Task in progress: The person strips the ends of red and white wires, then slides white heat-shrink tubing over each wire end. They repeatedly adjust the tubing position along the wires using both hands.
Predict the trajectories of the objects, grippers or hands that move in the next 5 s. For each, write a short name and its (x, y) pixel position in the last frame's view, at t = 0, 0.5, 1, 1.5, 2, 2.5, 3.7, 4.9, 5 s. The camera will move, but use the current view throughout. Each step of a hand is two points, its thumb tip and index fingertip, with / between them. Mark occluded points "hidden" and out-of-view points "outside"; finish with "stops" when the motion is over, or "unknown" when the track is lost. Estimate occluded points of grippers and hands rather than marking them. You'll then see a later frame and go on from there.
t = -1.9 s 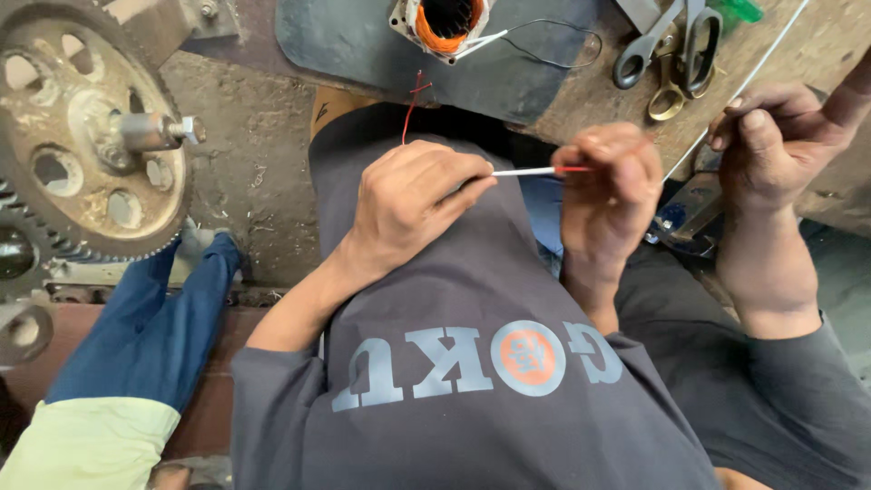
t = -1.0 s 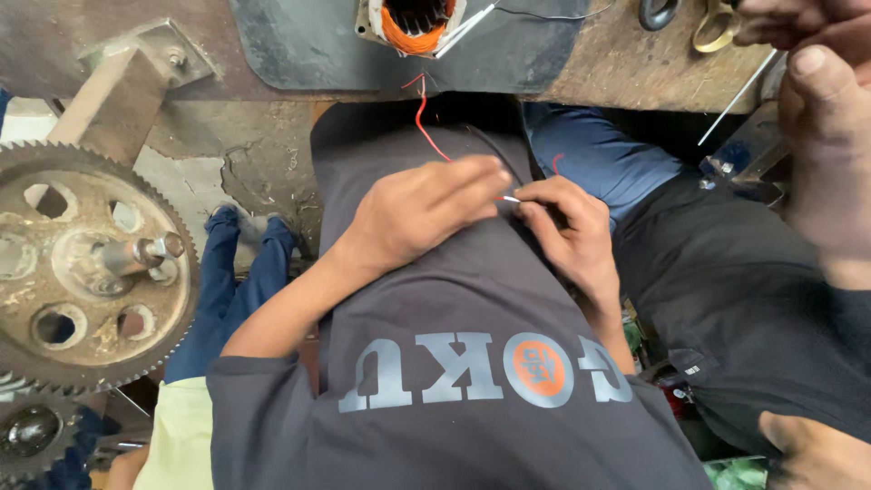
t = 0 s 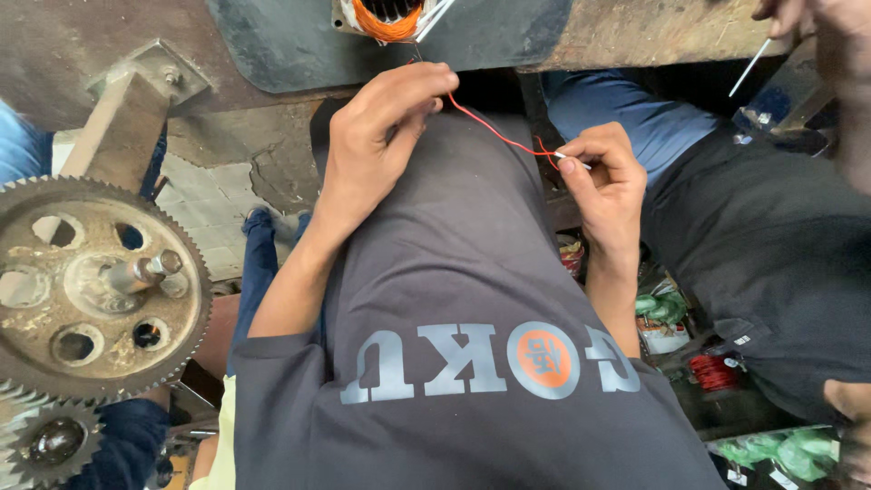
red lead wire: (498, 135) (498, 116) (505, 115) (505, 82) (492, 52) (472, 64) hidden hidden (503, 72)
white tubing piece: (572, 161) (554, 157) (558, 136) (557, 88) (530, 64) (499, 53) (464, 54) stops
left hand: (423, 108)/(435, 75) (454, 101)/(449, 62) (449, 78)/(459, 52) (447, 82)/(459, 59) (438, 79)/(456, 50) (433, 80)/(450, 50) (423, 75)/(437, 42) (418, 73)/(433, 46) (416, 70)/(427, 45)
right hand: (562, 162)/(566, 153) (542, 164)/(556, 142) (547, 141)/(562, 119) (549, 96)/(566, 78) (519, 79)/(537, 59) (499, 70)/(510, 52) (471, 68)/(483, 52) (469, 77)/(480, 53) (496, 79)/(498, 51)

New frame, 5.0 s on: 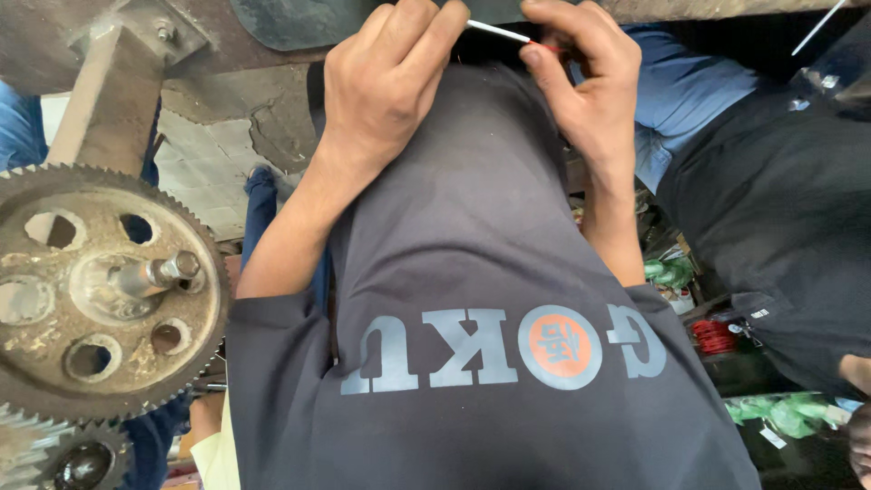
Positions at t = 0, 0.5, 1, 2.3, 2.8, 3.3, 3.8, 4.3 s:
red lead wire: (539, 45) outside (552, 65) (366, 267) (342, 264) (340, 253) (325, 250) (331, 235)
white tubing piece: (497, 31) (495, 10) hidden (409, 58) stops
white tubing piece: hidden hidden hidden hidden (591, 234) (603, 204) (620, 212) (606, 199)
left hand: (439, 38)/(455, 12) (444, 68)/(452, 35) (556, 194)/(575, 187) (440, 288)/(442, 273) (482, 261)/(476, 253) (494, 251)/(477, 250) (489, 244)/(468, 245) (497, 235)/(468, 228)
right hand: (528, 50)/(535, 18) (603, 81)/(592, 97) (572, 219)/(585, 133) unknown

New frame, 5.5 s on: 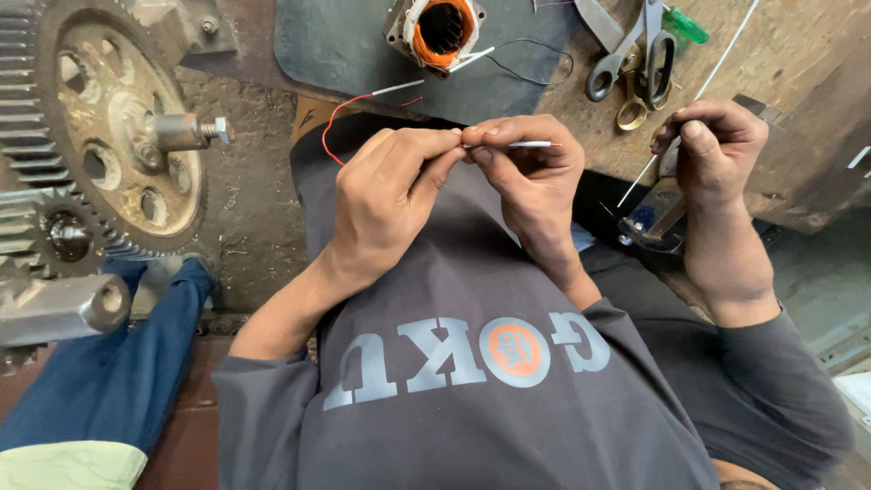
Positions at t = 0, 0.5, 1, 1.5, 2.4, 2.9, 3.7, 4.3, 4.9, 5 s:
red lead wire: (325, 139) (329, 142) (361, 169) (392, 195) (508, 128) (430, 165) (427, 116) (413, 96) (395, 94) (393, 91)
white tubing piece: (517, 144) (503, 146) hidden hidden hidden (410, 160) hidden hidden hidden hidden
left hand: (458, 151)/(448, 137) (472, 165)/(452, 135) (481, 175)/(487, 138) (457, 181)/(450, 152) (446, 188)/(454, 181) (407, 121)/(415, 115) unknown
right hand: (483, 152)/(495, 137) (474, 154)/(477, 138) (467, 180)/(456, 164) (464, 187)/(460, 166) (467, 195)/(467, 172) (437, 88)/(460, 75) (460, 93)/(458, 92) (445, 113)/(446, 115) (438, 121)/(441, 111) (436, 124)/(441, 113)

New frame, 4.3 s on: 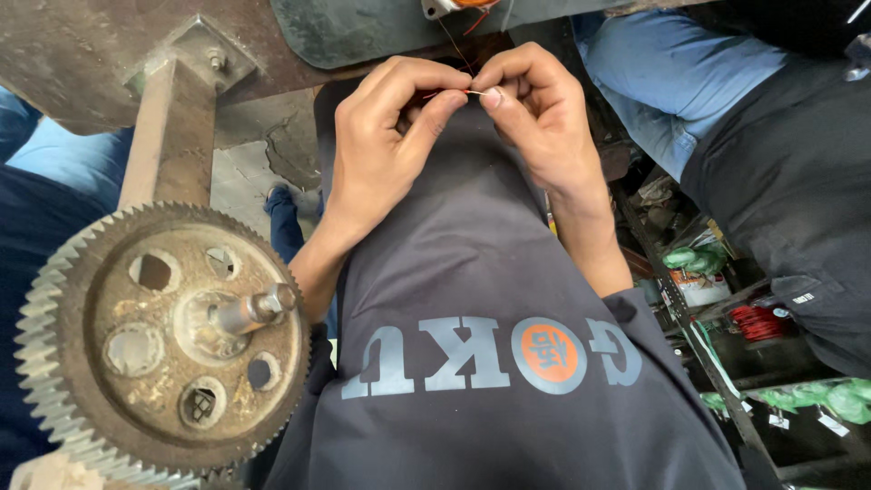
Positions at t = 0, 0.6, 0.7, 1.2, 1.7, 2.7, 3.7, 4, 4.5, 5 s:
red lead wire: (433, 94) (410, 98) (406, 93) (425, 79) (411, 88) (410, 96) (403, 77) (401, 84) (392, 73) (388, 70)
left hand: (454, 94)/(453, 80) (460, 82)/(466, 60) (461, 77)/(462, 63) (451, 77)/(442, 66) (436, 81)/(426, 67) (432, 92)/(430, 77) (420, 83)/(410, 67) (417, 86)/(410, 72) (416, 73)/(409, 54) (408, 69)/(397, 56)
right hand: (486, 92)/(488, 87) (480, 98)/(481, 80) (478, 100)/(481, 80) (474, 88)/(473, 72) (460, 97)/(464, 87) (449, 96)/(449, 84) (438, 117)/(441, 104) (439, 65)/(437, 55) (432, 72)/(435, 60) (425, 101)/(427, 87)

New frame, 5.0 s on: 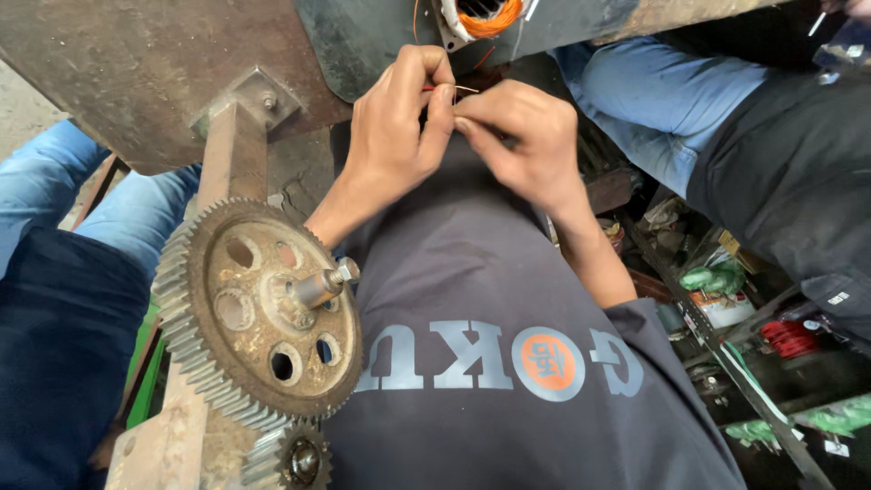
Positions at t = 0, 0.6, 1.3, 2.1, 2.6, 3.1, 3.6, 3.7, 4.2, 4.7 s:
red lead wire: (429, 88) (449, 93) (449, 88) (431, 95) (446, 101) (437, 92) (435, 92) (437, 91) (419, 93) (406, 92)
right hand: (461, 114)/(463, 101) (476, 84)/(482, 72) (466, 116)/(469, 105) (458, 107)/(461, 94) (463, 123)/(468, 115) (457, 115)/(461, 106) (453, 108)/(459, 100) (461, 87)/(466, 79) (446, 112)/(446, 99) (441, 93)/(440, 75)

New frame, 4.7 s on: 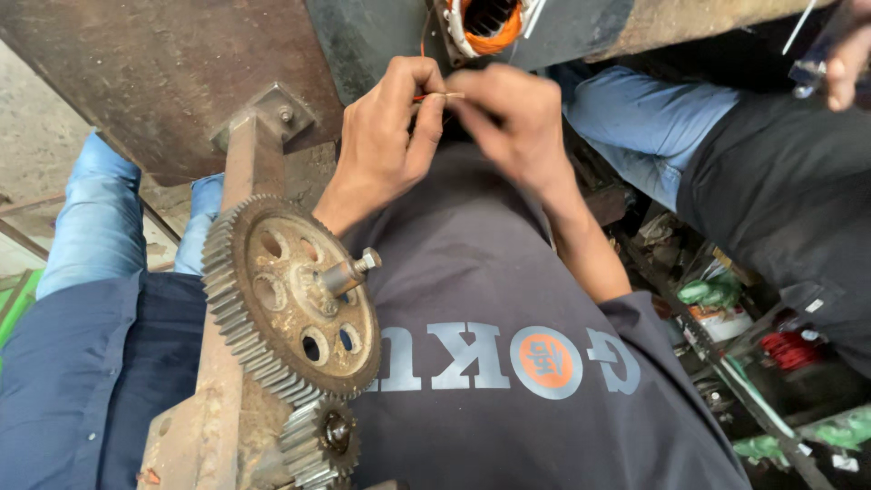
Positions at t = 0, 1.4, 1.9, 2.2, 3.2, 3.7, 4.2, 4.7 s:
red lead wire: (419, 98) (433, 93) (438, 72) (451, 82) (460, 144) (504, 159) (508, 83) (452, 77)
left hand: (440, 97)/(434, 80) (450, 86)/(446, 71) (463, 75)/(457, 56) (460, 83)/(454, 64) (453, 72)/(447, 57) (455, 57)/(462, 45) (528, 25)/(522, 13) (470, 70)/(464, 44)
right hand: (451, 98)/(451, 81) (467, 109)/(469, 92) (465, 89)/(457, 77) (464, 101)/(462, 90) (478, 108)/(482, 89) (547, 114)/(539, 101) (548, 29)/(523, 40) outside

